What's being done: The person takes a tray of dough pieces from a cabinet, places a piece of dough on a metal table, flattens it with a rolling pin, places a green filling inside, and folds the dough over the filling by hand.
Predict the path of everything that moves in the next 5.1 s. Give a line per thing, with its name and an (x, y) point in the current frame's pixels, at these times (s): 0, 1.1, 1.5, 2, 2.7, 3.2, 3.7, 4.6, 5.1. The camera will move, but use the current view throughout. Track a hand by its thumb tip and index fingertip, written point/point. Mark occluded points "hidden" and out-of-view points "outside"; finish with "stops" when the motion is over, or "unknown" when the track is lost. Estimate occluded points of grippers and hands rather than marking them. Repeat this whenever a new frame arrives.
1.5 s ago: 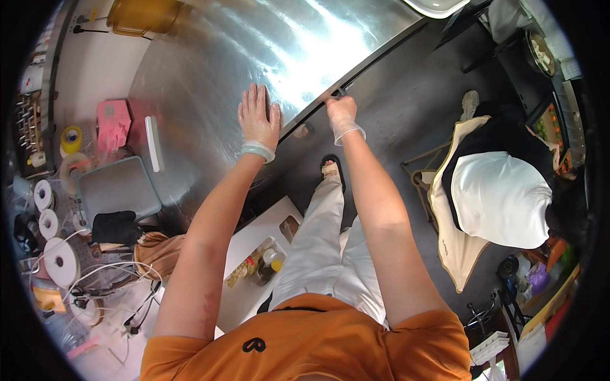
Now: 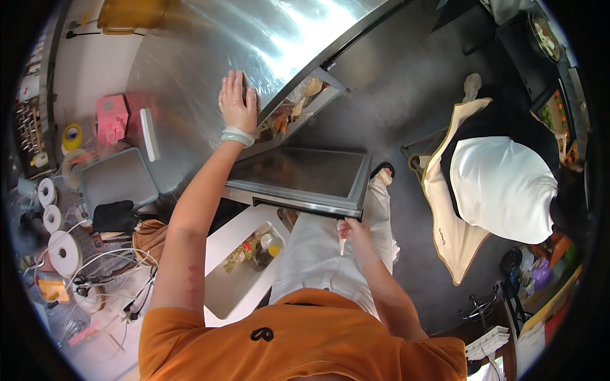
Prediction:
stainless steel fridge door: (297, 179) (298, 205) stops
left hand: (252, 90)/(241, 73) (312, 134)/(317, 120) (271, 91)/(269, 84) (244, 57)/(245, 52) (255, 78)/(263, 73) (246, 72)/(254, 66) (236, 70)/(243, 64) (263, 95)/(264, 90) (270, 127)/(274, 122)
right hand: (347, 218)/(344, 223) (334, 267)/(331, 267) (366, 248)/(366, 246) (367, 237)/(365, 234) (366, 231)/(363, 229) (362, 229)/(360, 225) (353, 170)/(352, 166) (288, 80)/(292, 73) (285, 97)/(285, 90)

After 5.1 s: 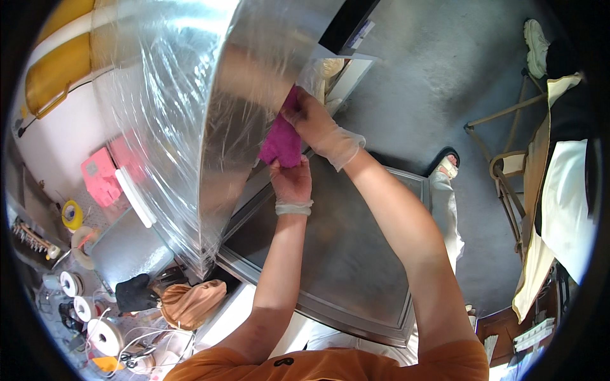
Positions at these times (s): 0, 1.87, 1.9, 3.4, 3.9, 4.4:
purple towel: (283, 138) (347, 182) (349, 186) (472, 310) hidden (178, 279)
golden baking tray of dough pieces: hidden (347, 184) (349, 189) (454, 373) hidden (115, 366)
left hand: (277, 155)/(281, 145) (294, 235)/(307, 220) (297, 239)/(310, 224) (373, 347)/(393, 342) (360, 380)/outside (240, 315)/(270, 311)
right hand: (284, 108)/(282, 93) (419, 117)/(420, 134) (426, 121)/(426, 136) unknown

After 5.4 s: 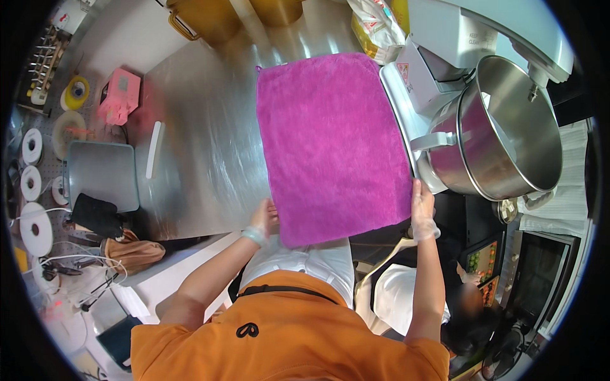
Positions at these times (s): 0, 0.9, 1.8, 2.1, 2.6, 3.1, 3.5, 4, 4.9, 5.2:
purple towel: (334, 148) (334, 150) (311, 87) (314, 91) (313, 88) (291, 24) (155, 90) outside outside outside
left hand: (268, 199)/(278, 202) (287, 258)/(289, 253) (238, 112)/(240, 114) (261, 153)/(258, 151) (266, 144)/(266, 143) outside unknown
right hand: (418, 180)/(414, 182) (403, 233)/(405, 228) (382, 75)/(385, 76) (390, 116)/(394, 115) (400, 110)/(402, 111) outside/(414, 2) unknown

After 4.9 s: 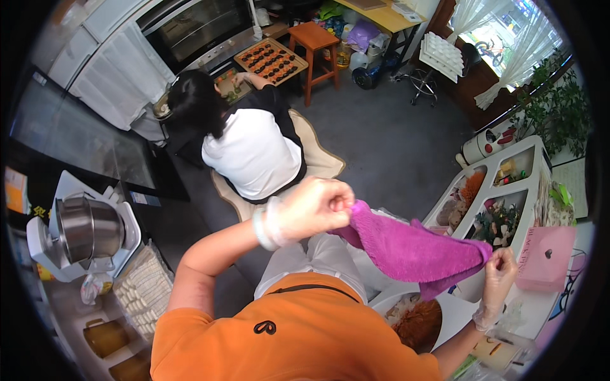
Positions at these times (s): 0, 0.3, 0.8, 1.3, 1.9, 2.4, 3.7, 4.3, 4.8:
purple towel: (417, 252) (435, 202) (432, 61) (410, 36) outside outside hidden hidden hidden
left hand: (343, 215)/(345, 210) (400, 163)/(395, 158) (423, 77)/(420, 73) (400, 24)/(396, 23) outside outside (385, 31)/(390, 28) (427, 111)/(399, 111) (407, 206)/(387, 198)
right hand: (492, 258)/(495, 262) (485, 202)/(488, 201) (459, 78)/(461, 75) (427, 29)/(428, 26) outside outside (368, 7)/(366, 6) (417, 114)/(410, 110) (332, 175)/(331, 164)

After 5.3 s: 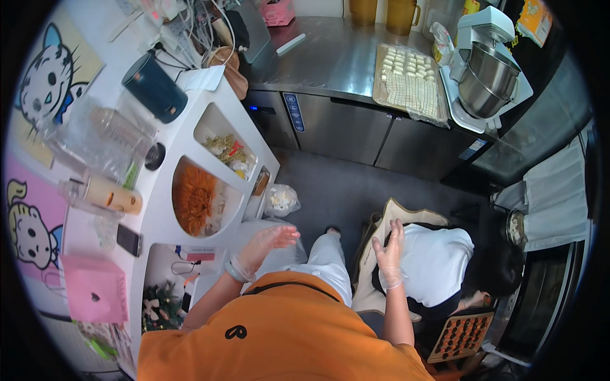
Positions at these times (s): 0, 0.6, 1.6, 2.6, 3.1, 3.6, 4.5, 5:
checkered cloth: (411, 94) (411, 94) (413, 91) (410, 78) (414, 67) (411, 93) (412, 95) (401, 87)
left hand: (280, 226)/(294, 228) (331, 101)/(335, 106) (359, 53)/(350, 59) (373, 77)/(371, 78) (383, 96)/(387, 95) (380, 73)/(384, 69) (381, 102)/(389, 100) (385, 52)/(388, 47)
right hand: (377, 238)/(394, 218) (399, 128)/(413, 112) (383, 109)/(391, 104) (404, 91)/(404, 91) (417, 74)/(417, 74) (386, 105)/(387, 105) (390, 102)/(395, 99) (397, 47)/(398, 44)

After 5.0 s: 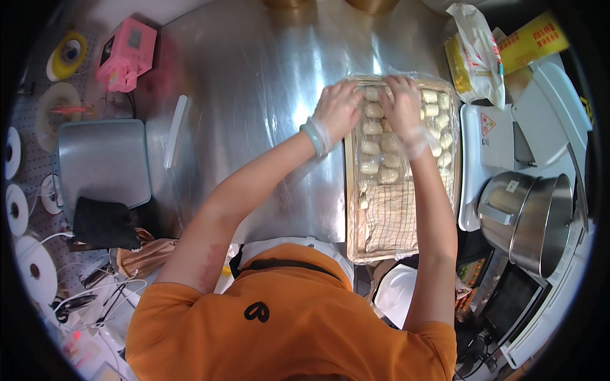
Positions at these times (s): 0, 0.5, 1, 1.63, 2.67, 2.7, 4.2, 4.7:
clear plastic wrap sheet: (398, 148) (390, 137) (394, 135) (394, 136) (395, 134) (393, 133) (365, 149) (365, 149)
pale dough piece: (371, 94) (373, 96) (375, 97) (376, 96) (261, 146) (254, 150) hidden (234, 168)
left hand: (357, 112)/(362, 92) (354, 67)/(360, 58) (362, 96)/(379, 92) (366, 100)/(377, 92) (244, 147)/(267, 134) (235, 152)/(259, 140) (227, 168)/(232, 161) (218, 177)/(214, 163)
right hand: (384, 93)/(384, 81) (376, 93)/(375, 92) (389, 131)/(389, 127) (393, 121)/(394, 117) (386, 91)/(404, 75) (385, 91)/(404, 75) (236, 189)/(236, 163) (232, 187)/(236, 163)

